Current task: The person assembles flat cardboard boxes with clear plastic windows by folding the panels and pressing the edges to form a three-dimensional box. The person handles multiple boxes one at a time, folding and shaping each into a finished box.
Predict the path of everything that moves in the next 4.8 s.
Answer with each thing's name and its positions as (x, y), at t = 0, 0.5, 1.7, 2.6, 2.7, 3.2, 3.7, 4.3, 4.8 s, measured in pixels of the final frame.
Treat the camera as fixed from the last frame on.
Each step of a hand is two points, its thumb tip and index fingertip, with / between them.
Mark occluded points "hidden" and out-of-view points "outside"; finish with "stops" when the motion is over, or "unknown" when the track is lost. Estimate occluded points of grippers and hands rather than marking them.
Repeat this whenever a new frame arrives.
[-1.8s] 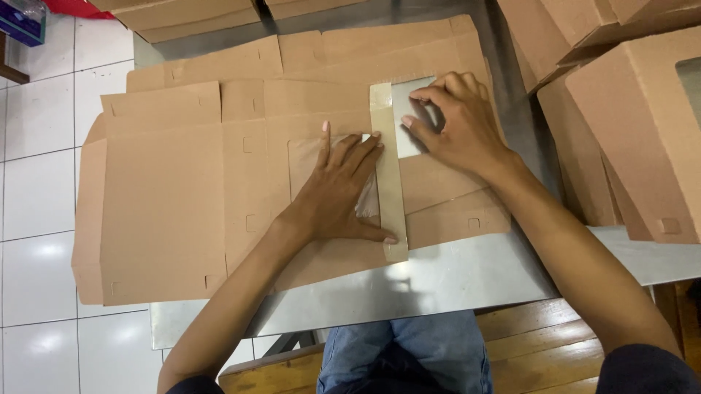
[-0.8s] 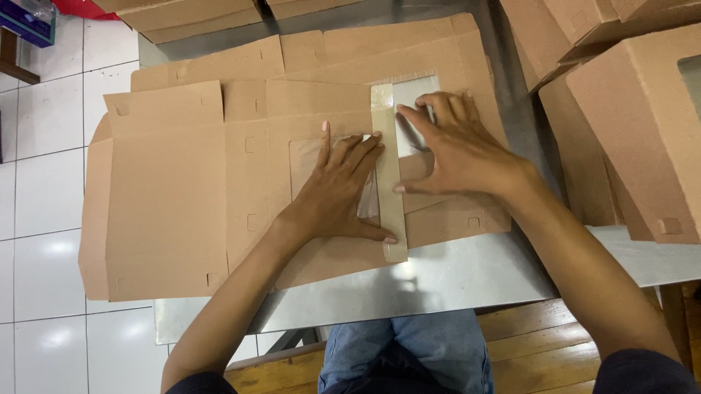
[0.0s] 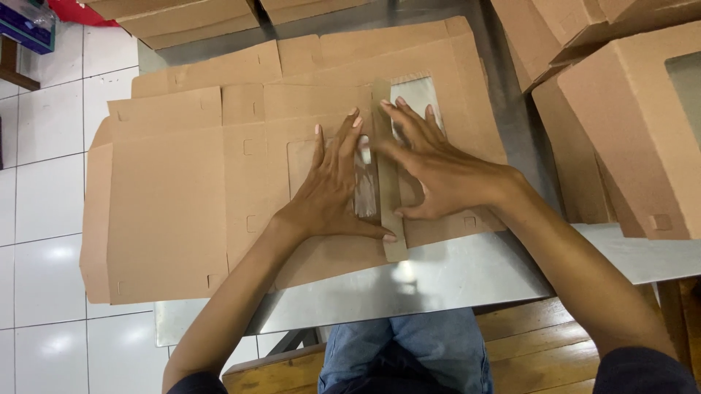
flat cardboard box blank with clear window: (248, 189) (246, 195) (231, 205) (257, 150) (273, 151) (259, 147) (252, 143) stops
left hand: (396, 242)/(365, 121) (393, 256)/(357, 118) (311, 208)/(267, 182) (360, 210)/(353, 145) (401, 250)/(407, 176) (416, 187)/(417, 165) (415, 180)/(408, 158) (409, 175)/(408, 165) (410, 178)/(409, 164)
right hand: (396, 223)/(373, 149) (408, 171)/(403, 161) (395, 157)/(381, 148) (406, 130)/(405, 136) (409, 134)/(409, 143) (408, 133)/(408, 87) (417, 181)/(394, 103) (404, 194)/(391, 103) (404, 195)/(391, 108)

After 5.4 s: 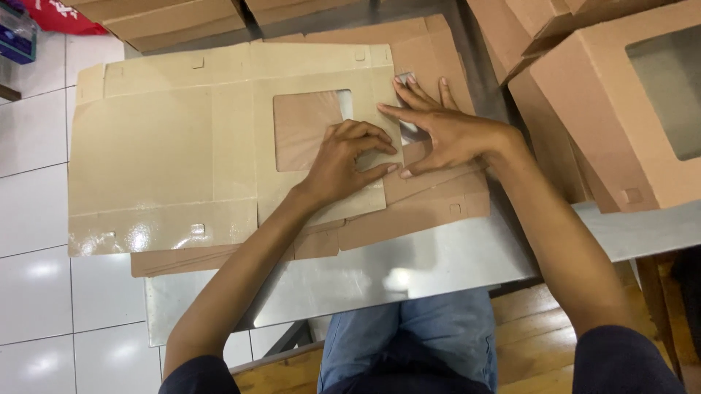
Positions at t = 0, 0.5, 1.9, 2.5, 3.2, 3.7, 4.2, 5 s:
flat cardboard box blank with clear window: (237, 141) (235, 141) (232, 159) (234, 165) stops
left hand: (391, 170)/(393, 154) (390, 171)/(393, 150) (393, 225)/(391, 136) (392, 227)/(395, 138) (394, 221)/(392, 135) stops
right hand: (402, 186)/(381, 110) (388, 189)/(376, 109) (398, 123)/(391, 94) (401, 113)/(397, 94) (377, 117)/(394, 67) (394, 120)/(395, 77) (383, 113)/(394, 73) (399, 115)/(400, 77)

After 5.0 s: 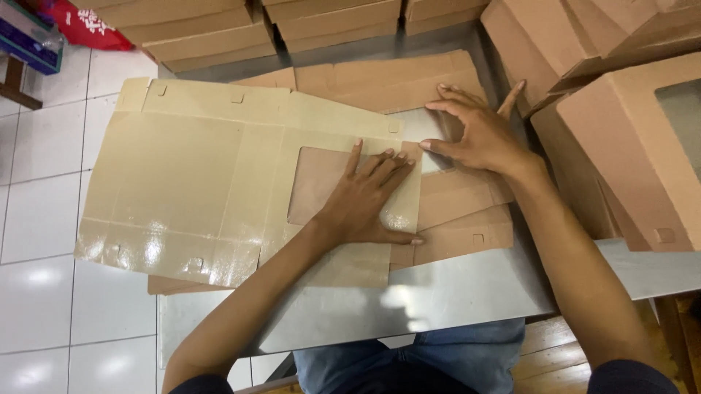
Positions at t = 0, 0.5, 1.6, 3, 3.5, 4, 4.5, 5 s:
flat cardboard box blank with clear window: (254, 183) (259, 183) (270, 172) (269, 173) (267, 168) (258, 166) stops
left hand: (418, 242)/(414, 165) (421, 245)/(418, 167) (394, 68)/(393, 66) (394, 106)/(398, 94) (407, 172)/(394, 118) (409, 182)/(394, 118) stops
right hand: (424, 142)/(426, 105) (408, 143)/(424, 104) (424, 208)/(427, 204) (418, 205)/(413, 198) (412, 209)/(410, 200) (403, 198)/(411, 165) (405, 197)/(410, 167) (393, 202)/(409, 174)

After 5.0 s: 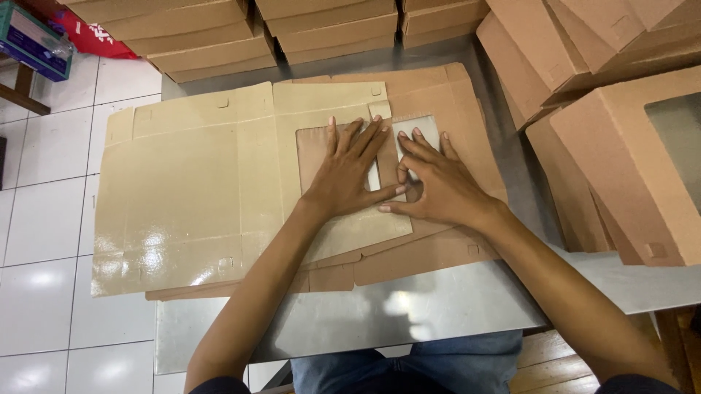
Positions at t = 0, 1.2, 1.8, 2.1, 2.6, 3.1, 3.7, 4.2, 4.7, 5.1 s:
left hand: (403, 191)/(389, 131) (406, 193)/(389, 133) (405, 195)/(390, 132) (407, 198)/(393, 135) (405, 197)/(393, 135) (409, 207)/(397, 143) stops
right hand: (389, 214)/(404, 186) (397, 208)/(413, 187) (397, 122)/(399, 87) (390, 112)/(388, 105) (402, 111)/(397, 101) (399, 118)/(400, 91) (379, 118)/(403, 87) (399, 123)/(402, 87) (400, 123)/(402, 87) (390, 120)/(404, 85)

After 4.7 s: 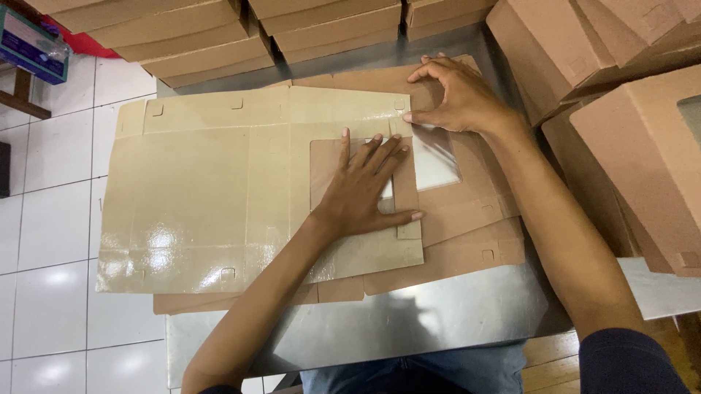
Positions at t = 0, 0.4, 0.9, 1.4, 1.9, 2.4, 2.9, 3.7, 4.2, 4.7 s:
flat cardboard box blank with clear window: (265, 186) (265, 187) (265, 188) (263, 188) (264, 188) (265, 189) (261, 195) (274, 201) (276, 195) (281, 193)
left hand: (421, 217)/(407, 148) (421, 217)/(406, 148) (421, 217)/(407, 148) (420, 218)/(407, 149) (420, 218)/(406, 148) (422, 218)/(406, 151) (431, 224)/(410, 156) (436, 272)/(422, 210) (440, 271)/(441, 242) (443, 264)/(441, 256)
right hand: (408, 125)/(409, 85) (397, 121)/(410, 83) (389, 121)/(408, 83) (409, 126)/(406, 84) (406, 126)/(405, 84) (392, 122)/(407, 85) (427, 115)/(428, 114) (425, 121)/(430, 133) (438, 114)/(437, 107) (444, 119)/(442, 100)

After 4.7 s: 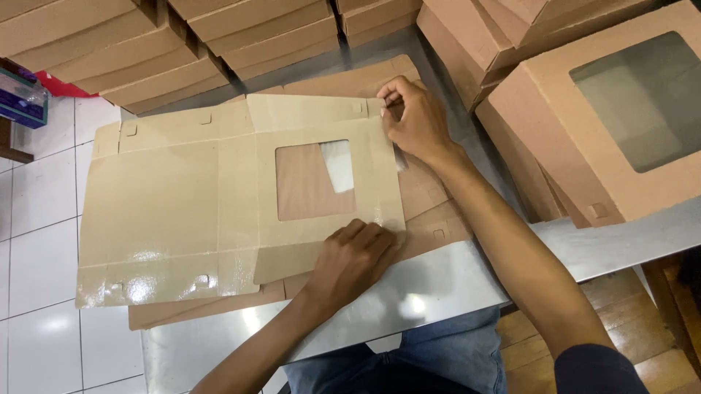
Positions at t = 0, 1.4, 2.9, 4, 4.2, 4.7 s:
left hand: (395, 244)/(394, 237) (394, 202)/(399, 201) (322, 187)/(309, 175) stops
right hand: (386, 112)/(380, 95) (385, 103)/(385, 85) (384, 183)/(384, 154) (287, 218)/(292, 139) (329, 206)/(337, 126) (384, 190)/(388, 108)

